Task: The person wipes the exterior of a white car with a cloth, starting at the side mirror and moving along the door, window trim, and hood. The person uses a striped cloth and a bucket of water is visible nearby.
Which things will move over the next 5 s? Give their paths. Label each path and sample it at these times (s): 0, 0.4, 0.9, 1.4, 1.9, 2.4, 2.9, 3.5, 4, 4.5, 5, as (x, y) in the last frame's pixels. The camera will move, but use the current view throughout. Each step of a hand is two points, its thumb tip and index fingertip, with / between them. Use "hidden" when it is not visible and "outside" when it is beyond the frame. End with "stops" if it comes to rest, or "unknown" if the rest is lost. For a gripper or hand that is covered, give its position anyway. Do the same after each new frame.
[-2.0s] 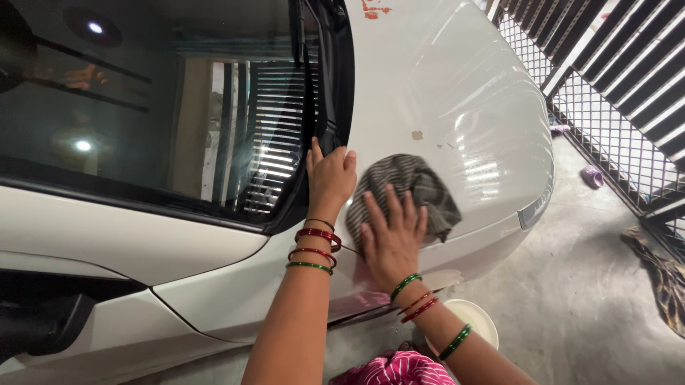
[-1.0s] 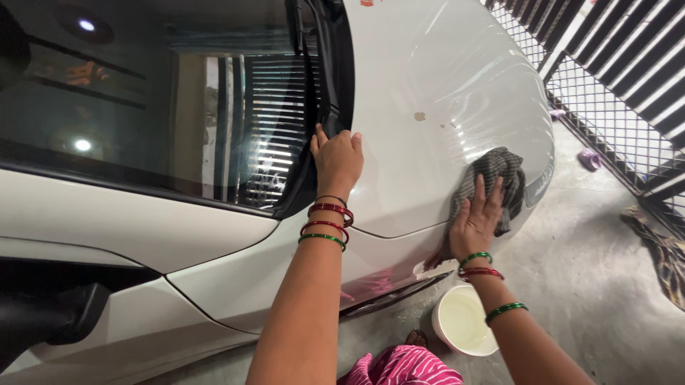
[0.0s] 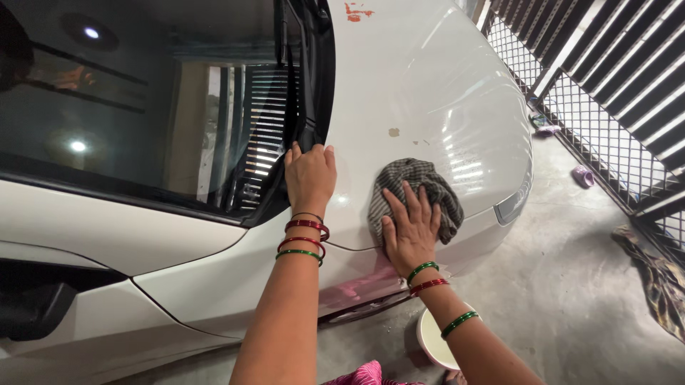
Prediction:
grey striped cloth: (416, 199) (451, 183) (484, 174) (500, 167) (498, 179) (469, 195) (473, 194) (499, 169) (508, 152) (501, 177) (494, 194)
left hand: (330, 146)/(322, 161) (326, 143)/(315, 155) (322, 143)/(314, 154) (312, 144)/(305, 154) (313, 146)/(305, 156) (308, 144)/(304, 151) (429, 162)/(425, 142) (457, 160)/(443, 136) (456, 160)/(442, 137) (453, 156)/(440, 133) (451, 156)/(438, 134)
right hand: (384, 219)/(387, 191) (424, 197)/(426, 172) (461, 178)/(464, 156) (484, 168)/(484, 147) (475, 184)/(482, 161) (428, 211)/(448, 180) (443, 203)/(453, 175) (476, 173)/(483, 152) (495, 150)/(499, 134) (480, 181)/(490, 160) (474, 206)/(480, 182)

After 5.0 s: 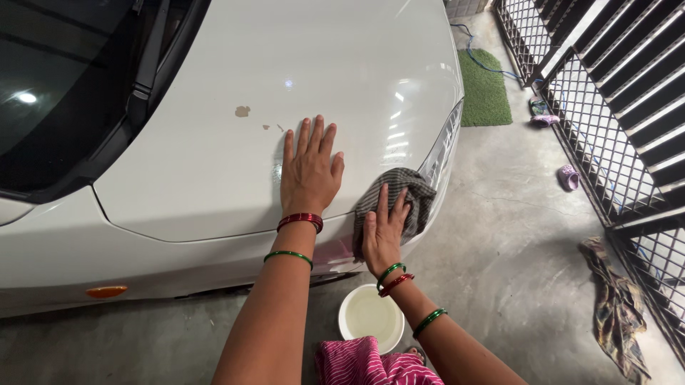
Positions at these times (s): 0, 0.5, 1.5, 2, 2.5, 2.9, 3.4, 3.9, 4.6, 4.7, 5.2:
grey striped cloth: (396, 203) (429, 170) (440, 156) (379, 214) (379, 223) (401, 221) (421, 231) (411, 228) (414, 195) (418, 191) (438, 171)
right hand: (370, 214)/(385, 186) (411, 165)/(421, 143) (421, 149)/(435, 131) (343, 217)/(371, 196) (352, 216)/(381, 203) (392, 212)/(414, 204) (434, 217)/(430, 216) (411, 213)/(423, 207) (400, 187)/(415, 170) (408, 181)/(422, 165) (432, 150)/(441, 138)

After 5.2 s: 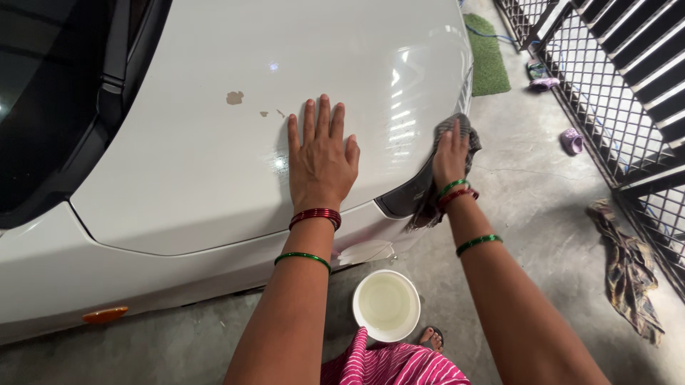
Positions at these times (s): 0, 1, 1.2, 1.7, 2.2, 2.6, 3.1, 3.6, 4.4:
grey striped cloth: (454, 153) (425, 142) (433, 128) (445, 116) (419, 154) (431, 139) (452, 114) (457, 101) (445, 129)
left hand: (352, 136)/(339, 103) (351, 141)/(337, 107) (349, 142)/(335, 108) (345, 150)/(333, 116) (338, 148)/(329, 115) (387, 115)/(377, 85) (409, 112)/(388, 78) (408, 110)/(386, 78) unknown
right hand: (446, 131)/(454, 116) (396, 136)/(402, 110) (408, 119)/(413, 95) (427, 100)/(435, 80) (387, 160)/(392, 131) (403, 139)/(405, 113) (435, 104)/(439, 84) (449, 87)/(455, 73) (425, 135)/(430, 113)

